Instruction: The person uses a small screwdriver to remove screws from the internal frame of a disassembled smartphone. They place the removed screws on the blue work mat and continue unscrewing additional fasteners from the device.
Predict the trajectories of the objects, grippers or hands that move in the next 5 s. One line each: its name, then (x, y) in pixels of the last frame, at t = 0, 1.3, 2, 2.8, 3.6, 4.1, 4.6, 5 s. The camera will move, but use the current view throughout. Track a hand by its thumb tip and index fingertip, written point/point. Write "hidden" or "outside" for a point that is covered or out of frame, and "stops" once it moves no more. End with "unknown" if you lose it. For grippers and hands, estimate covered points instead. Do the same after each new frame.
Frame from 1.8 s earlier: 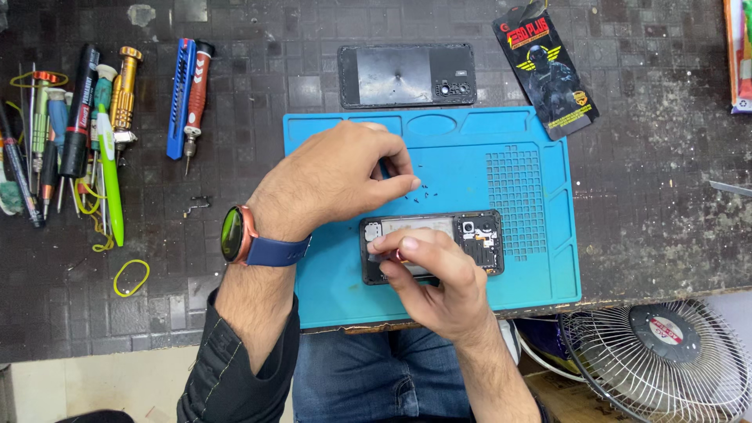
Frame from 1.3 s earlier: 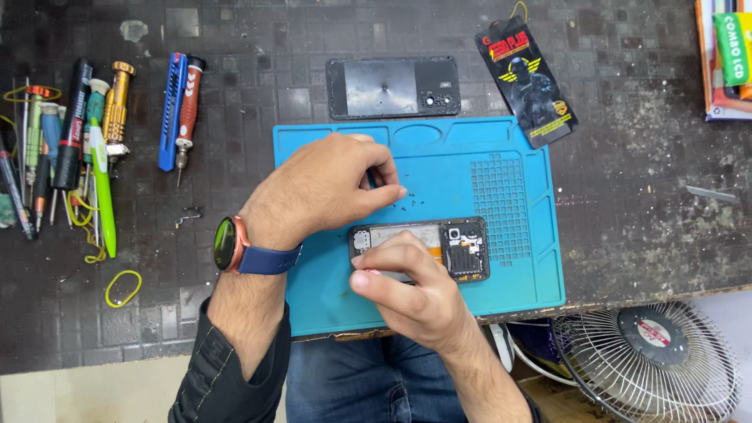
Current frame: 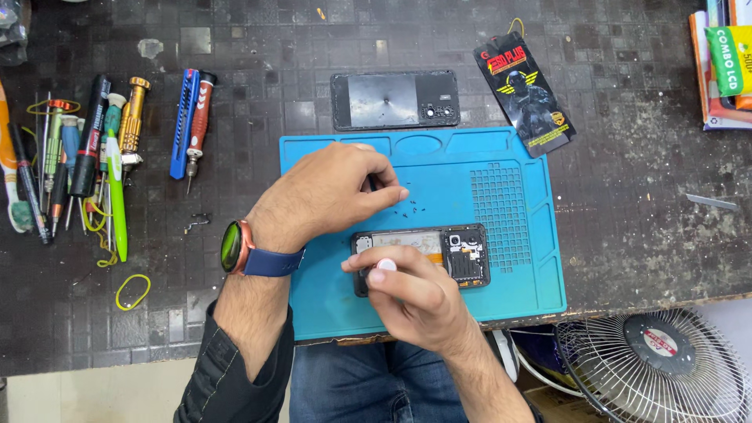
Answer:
red precision screwdriver: (383, 269) (386, 266) (387, 266) (391, 262) (479, 227) (494, 230) (414, 239) (409, 238)
left hand: (403, 195)/(387, 193) (403, 196)/(388, 193) (404, 197)/(389, 193) (404, 198)/(387, 194) (407, 216)/(420, 205) (412, 211)/(400, 206) (402, 199)/(393, 191) (401, 198)/(394, 192)
right hand: (366, 278)/(378, 270) (375, 278)/(393, 254) (378, 273)/(401, 250) (367, 279)/(405, 259) (468, 223)/(525, 235) (479, 223)/(539, 239) (397, 244)/(441, 230) (395, 244)/(437, 230)

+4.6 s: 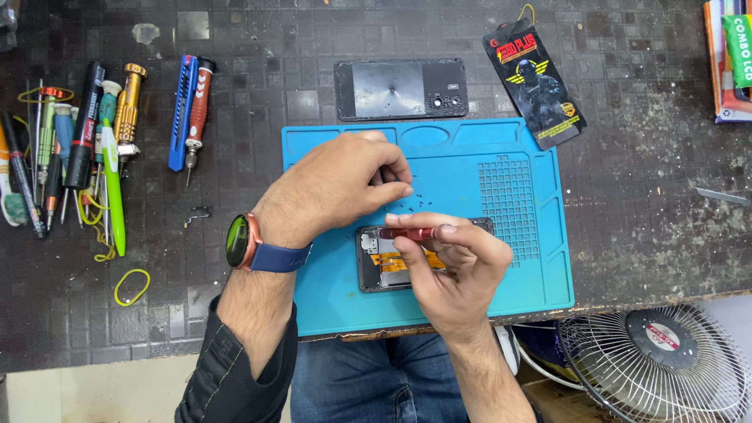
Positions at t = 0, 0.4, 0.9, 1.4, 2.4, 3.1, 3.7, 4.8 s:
red precision screwdriver: (418, 234) (413, 233) (378, 226) (382, 213) (369, 211) (374, 207) (377, 197) (371, 214)
left hand: (406, 192)/(396, 184) (404, 191)/(396, 185) (386, 171)/(376, 167) (352, 220)/(343, 212) (355, 220)/(344, 211) (353, 214)/(346, 209) (361, 214)/(347, 209) (354, 218)/(349, 209)
right hand: (400, 238)/(446, 225) (398, 238)/(443, 225) (362, 236)/(381, 220) (373, 224)/(392, 211) (365, 223)/(381, 203) (368, 221)/(383, 201) (379, 210)/(385, 179) (364, 223)/(382, 205)

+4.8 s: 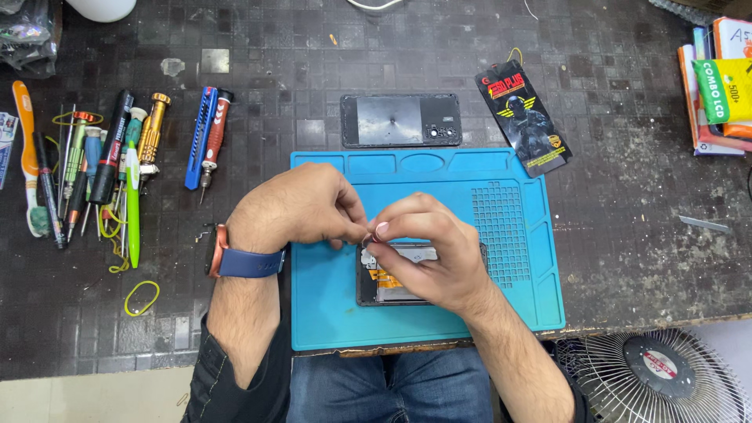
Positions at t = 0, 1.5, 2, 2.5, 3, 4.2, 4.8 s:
red precision screwdriver: (376, 234) (381, 237) (376, 232) (376, 239) (378, 228) (405, 205) (429, 201)
left hand: (358, 240)/(354, 231) (349, 250)/(362, 234) (355, 251)/(356, 232) (354, 252)/(359, 231) (355, 253)/(358, 233) (359, 250)/(362, 236) (374, 228)/(378, 222)
right hand: (369, 243)/(387, 226) (367, 247)/(392, 227) (379, 239)/(385, 224) (370, 256)/(393, 233) (379, 240)/(388, 219) (404, 211)/(436, 182) (427, 203)/(468, 174)

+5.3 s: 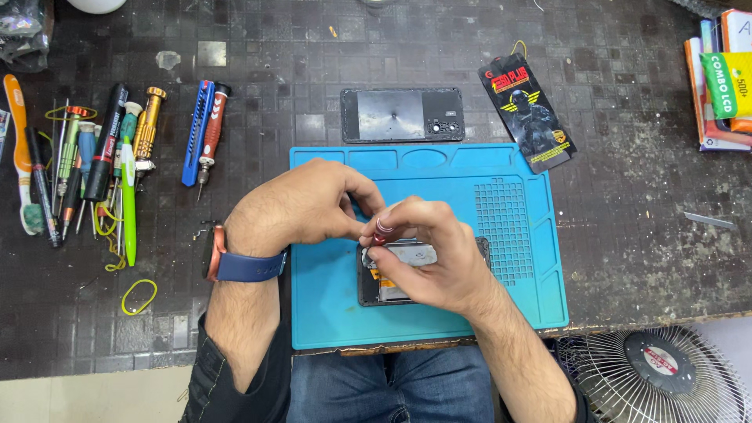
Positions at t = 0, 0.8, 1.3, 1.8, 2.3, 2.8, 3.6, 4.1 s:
red precision screwdriver: (380, 236) (372, 256) (371, 259) (376, 249) stops
left hand: (372, 241)/(379, 215) (362, 247)/(377, 215) (362, 254)/(373, 215) (364, 251)/(372, 213) (360, 248)/(373, 211) (365, 256)/(372, 213) (361, 248)/(372, 215) (364, 243)/(374, 213)
right hand: (373, 249)/(389, 215) (367, 272)/(379, 252) (369, 273)/(375, 261) (377, 262)/(380, 242) (377, 270)/(386, 253) (369, 269)/(385, 245) (376, 261)/(385, 242) (379, 261)/(383, 243)

